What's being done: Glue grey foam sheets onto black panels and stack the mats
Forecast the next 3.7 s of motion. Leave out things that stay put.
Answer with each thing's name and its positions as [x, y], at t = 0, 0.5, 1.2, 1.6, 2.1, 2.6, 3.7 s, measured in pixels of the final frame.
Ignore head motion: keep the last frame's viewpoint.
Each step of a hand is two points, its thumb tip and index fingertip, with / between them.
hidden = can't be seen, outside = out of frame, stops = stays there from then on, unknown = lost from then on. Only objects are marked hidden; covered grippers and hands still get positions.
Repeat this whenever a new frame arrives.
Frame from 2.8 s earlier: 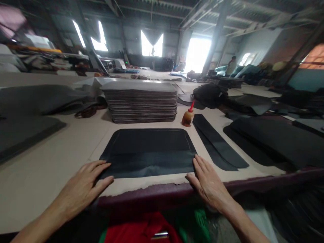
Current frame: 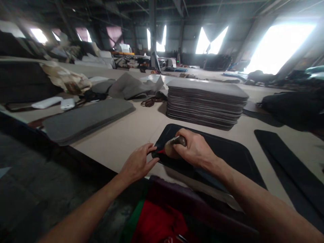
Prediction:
glue bottle with red nozzle: [173, 148] [169, 147] [168, 146] [166, 145] [172, 145] [187, 149] hidden
right hand: [178, 145]/[177, 142] [175, 141]/[174, 139] [174, 140]/[173, 138] [173, 140]/[171, 137] [177, 140]/[175, 137] [191, 141]/[190, 140] unknown

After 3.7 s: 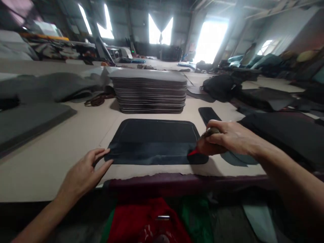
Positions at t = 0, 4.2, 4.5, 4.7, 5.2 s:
grey foam sheet: [28, 124] hidden outside outside [32, 150]

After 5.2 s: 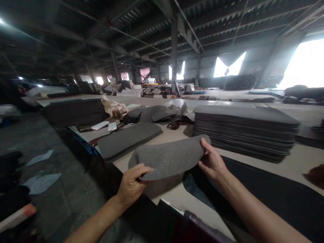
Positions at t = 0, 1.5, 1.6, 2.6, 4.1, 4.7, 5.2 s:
grey foam sheet: [167, 159] [247, 166] [247, 172] [245, 188] [263, 201] [263, 202] [262, 199]
left hand: [153, 177]/[154, 172] [196, 155]/[188, 156] [198, 156]/[191, 158] [195, 160]/[190, 159] [196, 161]/[191, 164] [195, 164]/[190, 166] [197, 160]/[194, 156]
right hand: [199, 141]/[196, 142] outside outside outside unknown

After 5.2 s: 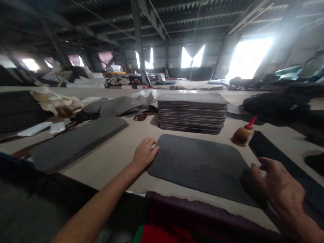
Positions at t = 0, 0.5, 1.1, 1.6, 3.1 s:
grey foam sheet: [200, 164] [199, 163] [199, 163] [199, 163] [191, 85]
left hand: [159, 146]/[157, 144] [175, 156]/[170, 144] [176, 155]/[171, 143] [171, 158]/[168, 146] [151, 96]/[151, 99]
right hand: [251, 164]/[254, 159] [185, 155]/[192, 145] [229, 164]/[236, 160] [219, 152]/[227, 148] [241, 87]/[238, 91]

